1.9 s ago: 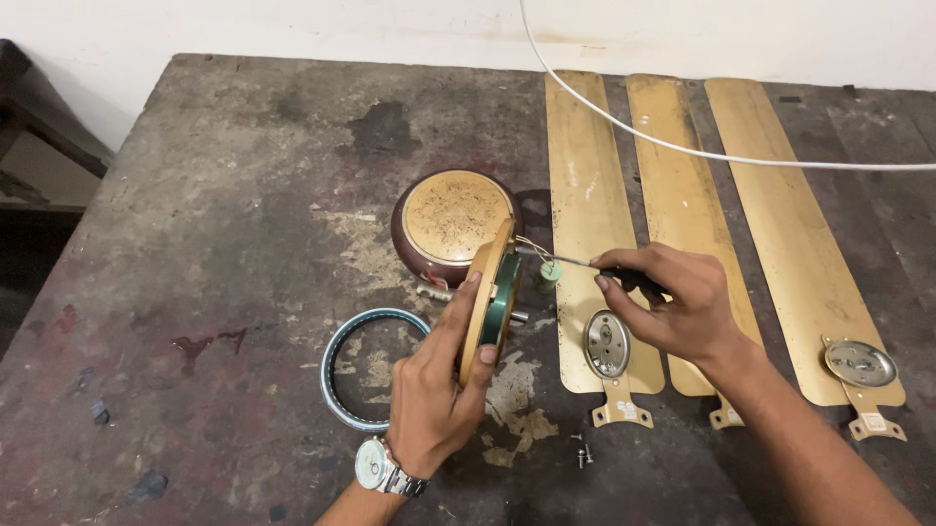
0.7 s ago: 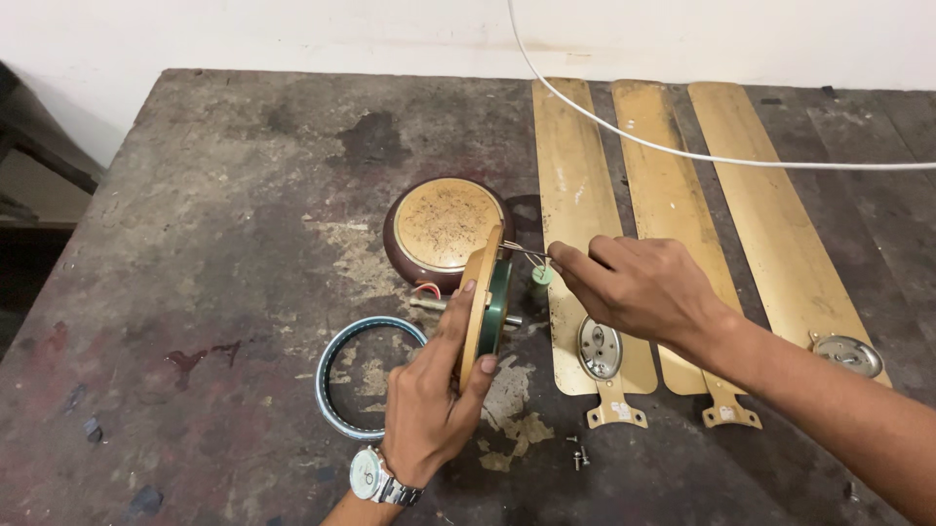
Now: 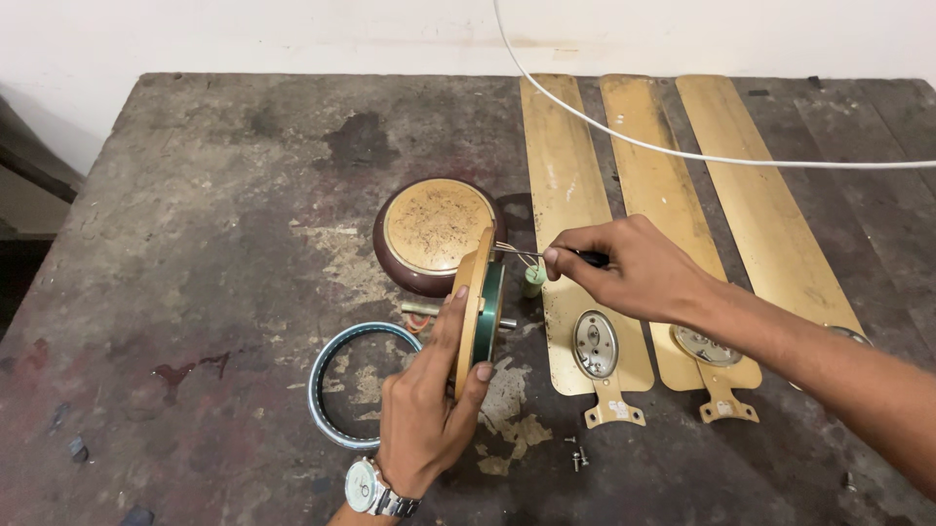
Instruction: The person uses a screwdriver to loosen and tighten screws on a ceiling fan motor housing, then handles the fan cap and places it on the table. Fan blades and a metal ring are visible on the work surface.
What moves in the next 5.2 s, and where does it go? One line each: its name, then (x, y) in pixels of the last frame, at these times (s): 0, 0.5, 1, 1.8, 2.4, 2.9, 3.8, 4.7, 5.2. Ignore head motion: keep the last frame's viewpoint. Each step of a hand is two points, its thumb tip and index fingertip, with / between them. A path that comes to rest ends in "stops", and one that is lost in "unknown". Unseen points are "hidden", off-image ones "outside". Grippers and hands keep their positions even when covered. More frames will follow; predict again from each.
gold fan motor housing with green stator: (480, 310) (480, 306) (481, 318) (481, 320) (501, 319) (501, 325) (492, 333) (494, 333) (483, 325)
black-handled screwdriver: (570, 257) (564, 254) (573, 265) (571, 268) (588, 265) (591, 266) (596, 265) (608, 258) (583, 312)
left hand: (484, 357)/(454, 287) (481, 354)/(455, 289) (481, 359)/(454, 295) (481, 359)/(453, 296) (496, 360)/(474, 293) (497, 365)/(472, 294) (487, 374)/(460, 303) (490, 373)/(465, 302) (472, 363)/(445, 294)
right hand: (550, 258)/(553, 273) (548, 255)/(557, 283) (551, 288)/(548, 236) (563, 290)/(562, 237) (581, 285)/(572, 248) (595, 279)/(583, 251) (601, 281)/(596, 253) (609, 276)/(588, 245) (593, 330)/(564, 312)

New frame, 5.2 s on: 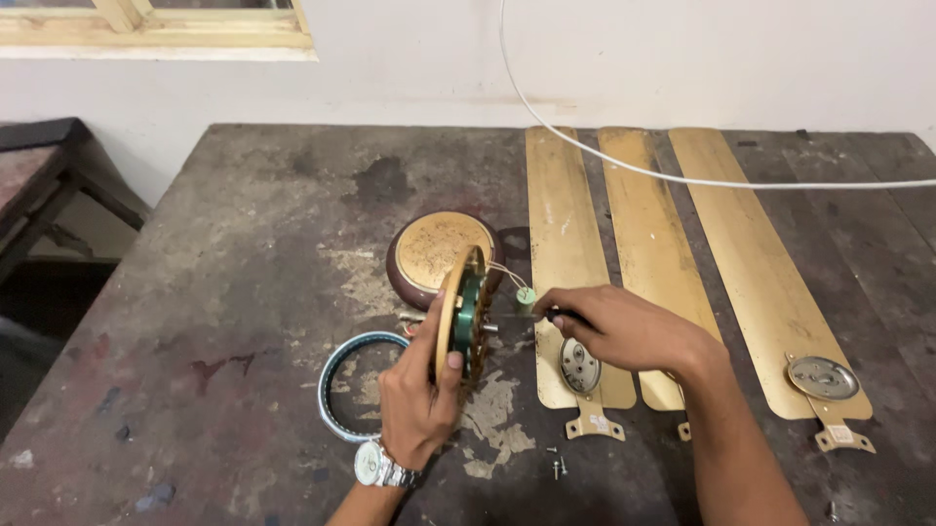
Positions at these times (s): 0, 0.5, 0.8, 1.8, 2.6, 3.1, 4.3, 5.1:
black-handled screwdriver: (553, 313) (536, 335) (537, 320) (527, 333) (533, 313) (539, 337) (549, 341) (544, 319)
left hand: (451, 345)/(435, 291) (459, 353)/(446, 296) (456, 351)/(441, 294) (448, 347)/(427, 292) (455, 349)/(434, 293) (450, 346)/(438, 310) (438, 350)/(422, 308) (445, 356)/(425, 312)
right hand: (560, 327)/(538, 313) (547, 347)/(525, 331) (539, 331)/(521, 318) (534, 342)/(514, 329) (540, 331)/(527, 314) (537, 353)/(515, 339) (550, 353)/(528, 340) (554, 333)/(529, 314)

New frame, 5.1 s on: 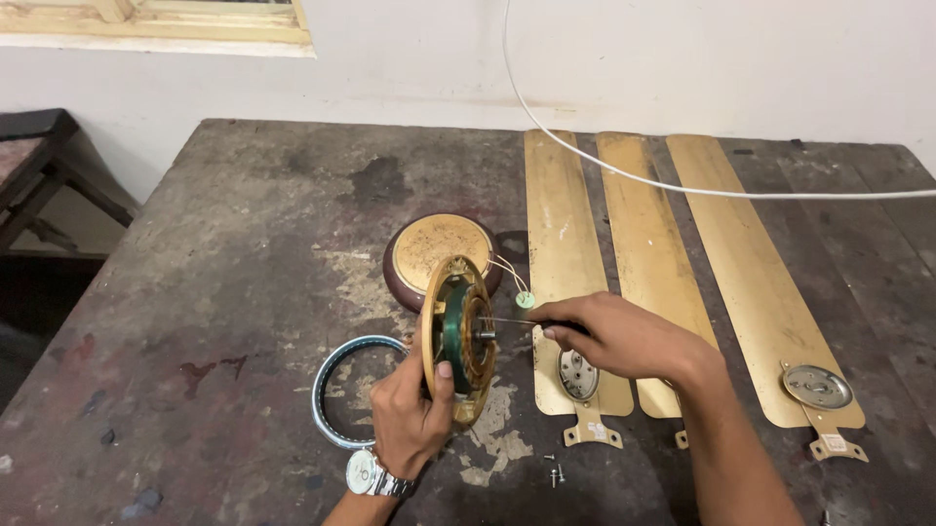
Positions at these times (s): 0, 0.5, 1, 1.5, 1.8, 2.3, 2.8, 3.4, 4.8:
black-handled screwdriver: (543, 323) (549, 327) (548, 338) (546, 348) (546, 338) (548, 328) (547, 324) (544, 337) (546, 346)
right hand: (552, 338)/(527, 318) (548, 339)/(528, 322) (552, 349)/(529, 338) (555, 362)/(524, 349) (550, 347)/(533, 335) (547, 338)/(526, 320) (546, 334)/(528, 319) (545, 348)/(523, 334) (552, 357)/(526, 342)

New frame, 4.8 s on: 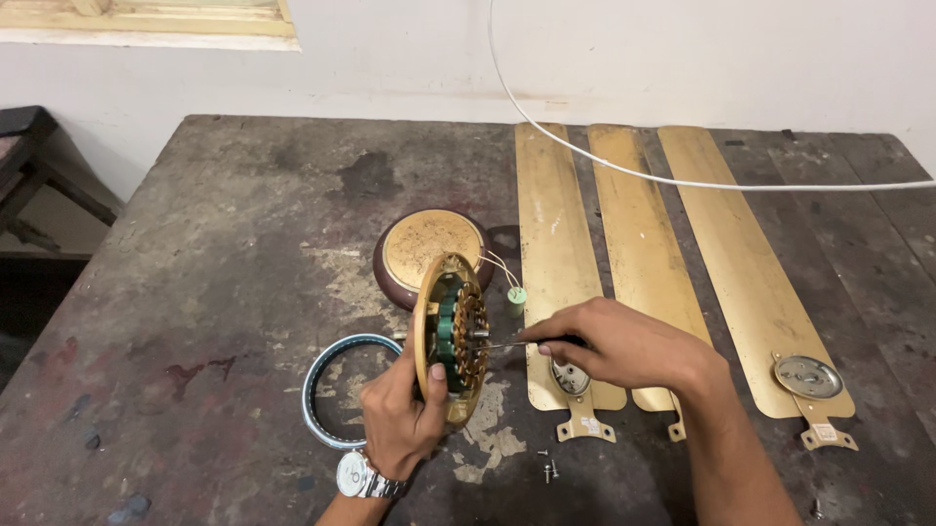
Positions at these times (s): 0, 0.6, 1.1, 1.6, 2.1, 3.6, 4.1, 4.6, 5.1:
gold fan motor housing with green stator: (450, 335) (458, 337) (461, 336) (461, 339) (464, 340) (486, 338) stops
black-handled screwdriver: (538, 342) (540, 327) (527, 346) (531, 346) (536, 338) (591, 326) (574, 327) (566, 328) (573, 299)
left hand: (434, 359)/(415, 312) (445, 365)/(423, 315) (447, 369)/(426, 317) (450, 370)/(429, 320) (453, 371)/(435, 327) (472, 374)/(456, 322) stops
right hand: (544, 353)/(518, 338) (539, 338)/(515, 319) (542, 357)/(516, 345) (543, 360)/(519, 347) (541, 350)/(518, 343) (586, 341)/(566, 317) (573, 344)/(552, 318) (564, 343)/(542, 318) (569, 317)/(553, 289)

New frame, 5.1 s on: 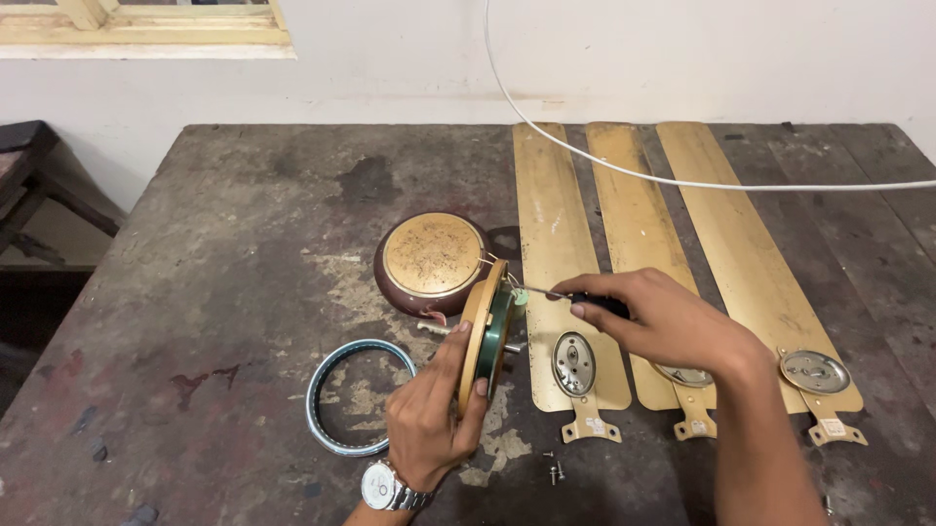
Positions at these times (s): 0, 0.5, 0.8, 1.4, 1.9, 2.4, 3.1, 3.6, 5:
gold fan motor housing with green stator: (487, 336) (488, 336) (486, 335) (436, 338) (431, 331) (452, 330) (454, 337) (448, 331) (446, 328)
black-handled screwdriver: (576, 297) (570, 290) (565, 287) (514, 287) (534, 301) (550, 312) (530, 337) (523, 332) (546, 330)
left hand: (477, 373)/(460, 321) (484, 378)/(463, 323) (480, 378)/(462, 325) (437, 379)/(417, 336) (424, 364)/(408, 326) (425, 352)/(413, 317) (422, 357)/(415, 320) (414, 352)/(408, 315) (413, 351)/(407, 314)
right hand: (572, 315)/(556, 287) (560, 308)/(544, 281) (550, 296)/(553, 284) (491, 289)/(492, 277) (527, 308)/(530, 296) (560, 329)/(554, 302) (530, 353)/(524, 323) (524, 347)/(517, 319) (539, 333)/(533, 318)

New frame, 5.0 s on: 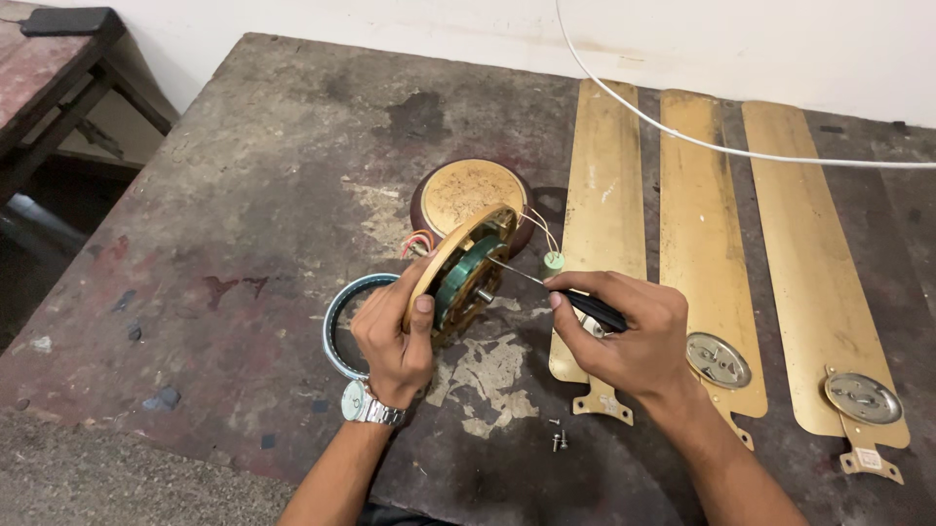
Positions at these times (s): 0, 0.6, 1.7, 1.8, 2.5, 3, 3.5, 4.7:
black-handled screwdriver: (565, 294) (578, 268) (515, 330) (516, 330) (568, 271) (582, 308) (542, 305) (523, 327)
right hand: (556, 295)/(553, 279) (570, 263)/(565, 257) (512, 339)/(505, 326) (510, 341)/(503, 329) (565, 276)/(566, 265) (570, 311)/(572, 292) (544, 316)/(545, 294) (521, 341)/(525, 319)

